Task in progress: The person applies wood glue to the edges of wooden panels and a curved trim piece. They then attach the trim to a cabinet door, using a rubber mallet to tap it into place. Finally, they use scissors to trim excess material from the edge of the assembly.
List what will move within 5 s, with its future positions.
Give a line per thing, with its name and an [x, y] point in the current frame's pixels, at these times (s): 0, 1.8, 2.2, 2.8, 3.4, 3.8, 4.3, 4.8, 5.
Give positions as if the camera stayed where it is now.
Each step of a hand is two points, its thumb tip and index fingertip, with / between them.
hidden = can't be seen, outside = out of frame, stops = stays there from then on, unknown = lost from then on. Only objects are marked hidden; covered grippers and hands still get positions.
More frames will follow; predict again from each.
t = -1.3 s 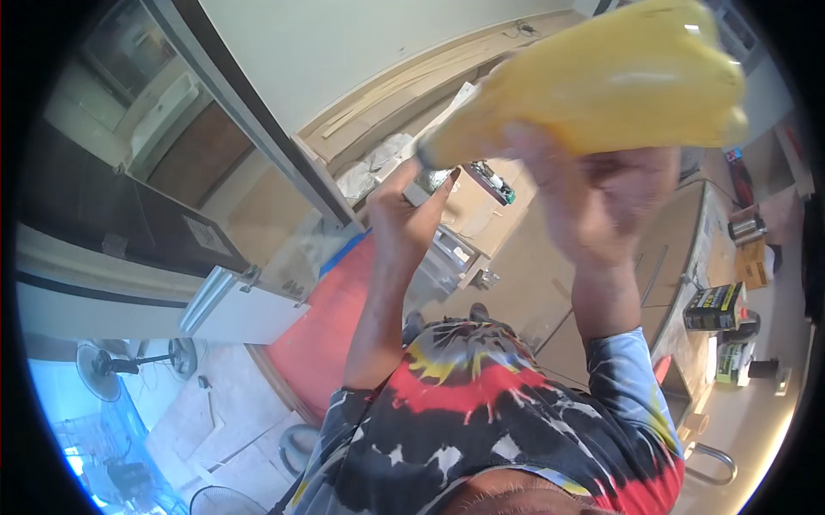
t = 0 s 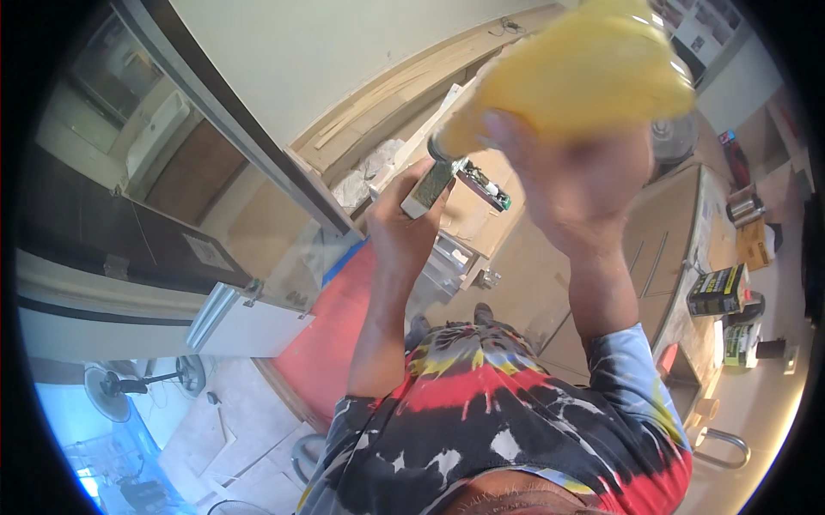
plastic bottle of yellow glue: [574, 80] [591, 120] [590, 102] [603, 70] [614, 78] [637, 115] [637, 191] [652, 198] [649, 131]
wooden cabinet door with hinges: [445, 164] [440, 189] [443, 174] [468, 162] [469, 142] [489, 158] [492, 170] [501, 177] [502, 180]
left hand: [443, 189]/[429, 161] [445, 204]/[434, 173] [441, 197]/[428, 166] [446, 208]/[434, 173] [445, 209]/[435, 175] [463, 217]/[453, 187] [476, 231]/[462, 201] [477, 243]/[468, 219] [481, 242]/[466, 220]
right hand: [491, 128]/[527, 73] [533, 126]/[569, 86] [537, 112]/[577, 74] [542, 95]/[581, 58] [582, 87]/[611, 62] [603, 117]/[629, 94] [602, 204]/[616, 164] [621, 180]/[637, 143] [613, 145]/[644, 112]

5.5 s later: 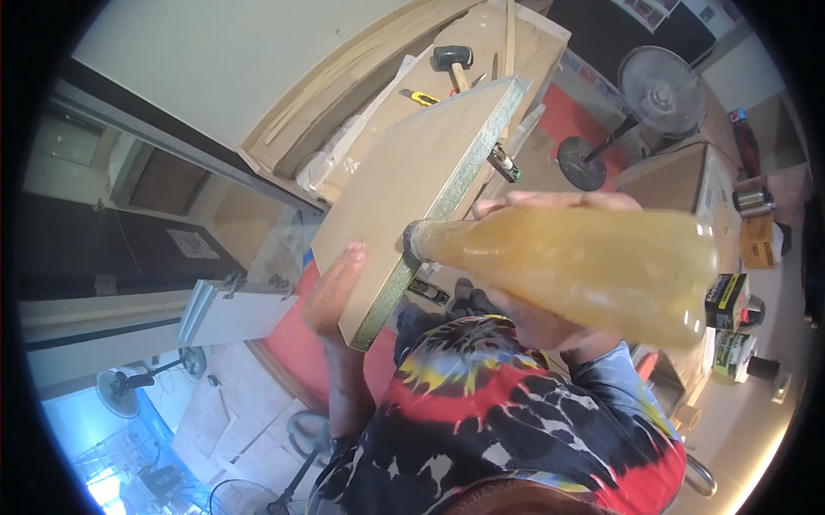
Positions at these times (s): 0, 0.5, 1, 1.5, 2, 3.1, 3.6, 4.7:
plastic bottle of yellow glue: [574, 261] [606, 137] [615, 125] [605, 180] [630, 103] [644, 84] [632, 84] [627, 91]
right hand: [533, 207]/[597, 143] [560, 138]/[597, 103] [557, 144]/[594, 111] [542, 171]/[581, 123] [584, 110]/[624, 82] [603, 82]/[627, 69] [603, 80]/[632, 66] [598, 78]/[612, 69]

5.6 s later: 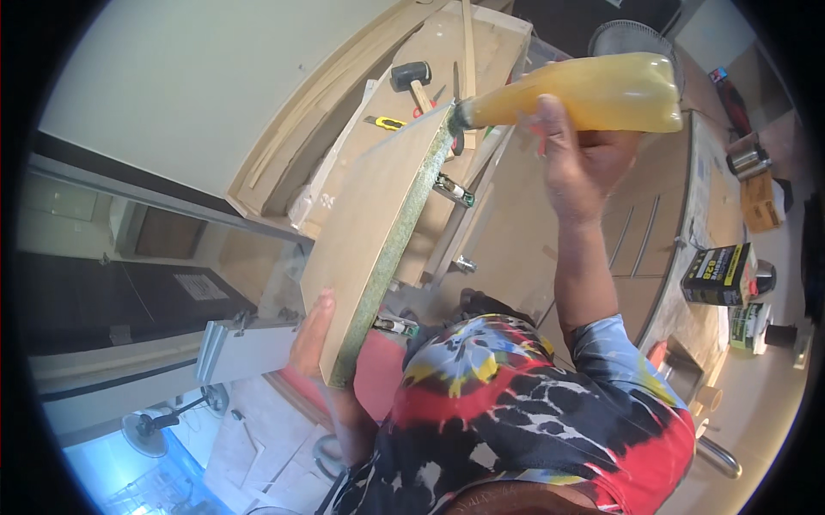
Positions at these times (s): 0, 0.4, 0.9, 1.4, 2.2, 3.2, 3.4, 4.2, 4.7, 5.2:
plastic bottle of yellow glue: [580, 94] [567, 93] [580, 102] [567, 94] [558, 155] [571, 125] [557, 163] [545, 149] [544, 153] [428, 407]
right hand: [541, 92]/[570, 69] [537, 96]/[566, 75] [542, 100]/[569, 76] [529, 109]/[559, 82] [506, 152]/[536, 126] [501, 156]/[529, 122] [495, 166]/[524, 132] [467, 172]/[499, 128] [456, 211]/[463, 179] [390, 377]/[371, 340]

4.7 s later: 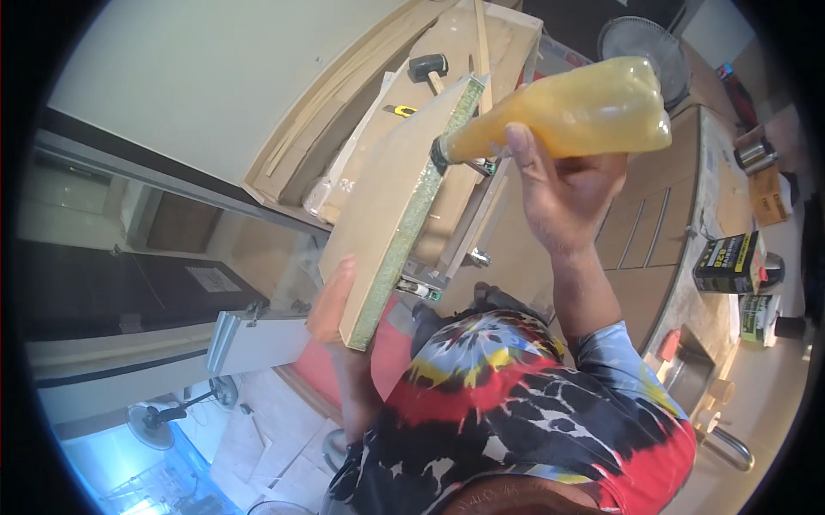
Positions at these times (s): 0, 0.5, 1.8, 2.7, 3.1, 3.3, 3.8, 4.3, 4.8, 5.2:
plastic bottle of yellow glue: [565, 113] [472, 344] [555, 93] [599, 193] [591, 250] [554, 256] [524, 229] [534, 148] [532, 138] [552, 143]
wooden cabinet door with hinges: [392, 206] [389, 205] [393, 196] [378, 99] [335, 115] [321, 169] [330, 165] [365, 130] [318, 141] [328, 167]
left hand: [374, 284]/[352, 265] [367, 282]/[354, 264] [370, 286]/[346, 267] [356, 148]/[321, 133] [265, 34]/[233, 50] [246, 60]/[228, 78] [262, 93]/[257, 96] [343, 73]/[306, 58] [364, 79]/[363, 114] [370, 76]/[372, 112]
right hand: [487, 165]/[492, 137] [431, 317]/[416, 270] [500, 102]/[561, 61] [612, 186]/[603, 179] [603, 242]/[590, 234] [565, 244]/[550, 240] [538, 221]/[516, 213] [537, 145]/[512, 136] [539, 127]/[520, 128] [558, 131]/[540, 133]

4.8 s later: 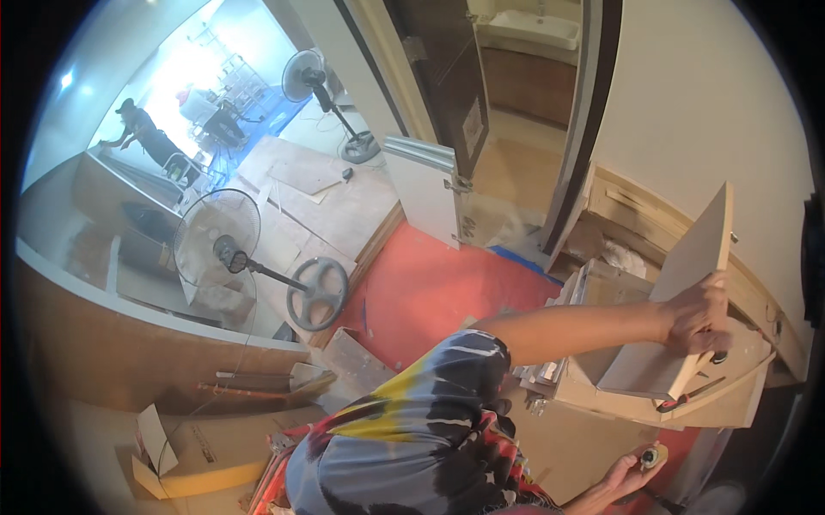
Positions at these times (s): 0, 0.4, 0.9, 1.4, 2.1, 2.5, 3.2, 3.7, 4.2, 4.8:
plastic bottle of yellow glue: [654, 456] [647, 472] [588, 512] [523, 470] [561, 475] [547, 465] outside outside outside outside
wooden cabinet door with hinges: [677, 303] [660, 324] [678, 347] [647, 417] [660, 431] [652, 424] [624, 387] [633, 385] [645, 393] [654, 388]
left hand: [725, 352]/[695, 340] [730, 371]/[700, 358] [696, 403]/[686, 389] [637, 441]/[664, 434] [687, 423]/[696, 423] [645, 421]/[680, 430] [617, 362]/[630, 388] [622, 388]/[642, 395] [630, 403]/[649, 405] [637, 412]/[658, 414]
right hand: [662, 461]/[662, 444] [657, 476]/[655, 460] outside/[601, 513] [529, 484]/[536, 474] [568, 489]/[573, 472] [559, 477]/[560, 461] [554, 506]/outside [568, 506]/outside outside outside

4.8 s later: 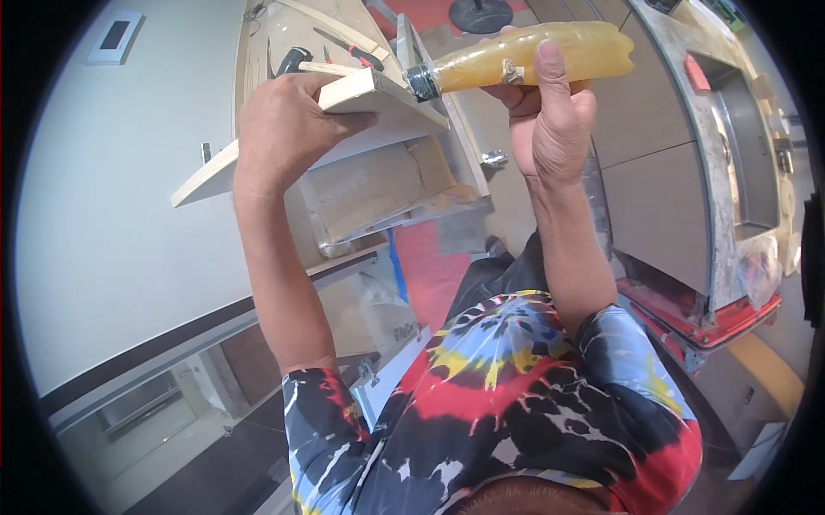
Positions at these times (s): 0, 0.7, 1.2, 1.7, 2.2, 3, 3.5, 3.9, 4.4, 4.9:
plastic bottle of yellow glue: [528, 57] [514, 81] [515, 75] [530, 77] [545, 80] [529, 64] [530, 89] [523, 95] [519, 103] [513, 100]
left hand: [365, 120]/[350, 90] [361, 130]/[339, 107] [352, 134]/[332, 113] [348, 138]/[329, 116] [347, 142]/[329, 119] [352, 143]/[335, 115] [349, 142]/[333, 119] stops
right hand: [555, 48]/[529, 31] [521, 70]/[510, 54] [505, 67]/[505, 54] [504, 74]/[507, 54] [531, 80]/[526, 58] [493, 62]/[504, 46] [504, 86]/[511, 63] [499, 92]/[503, 76] [501, 99]/[507, 87] [497, 98]/[504, 84]

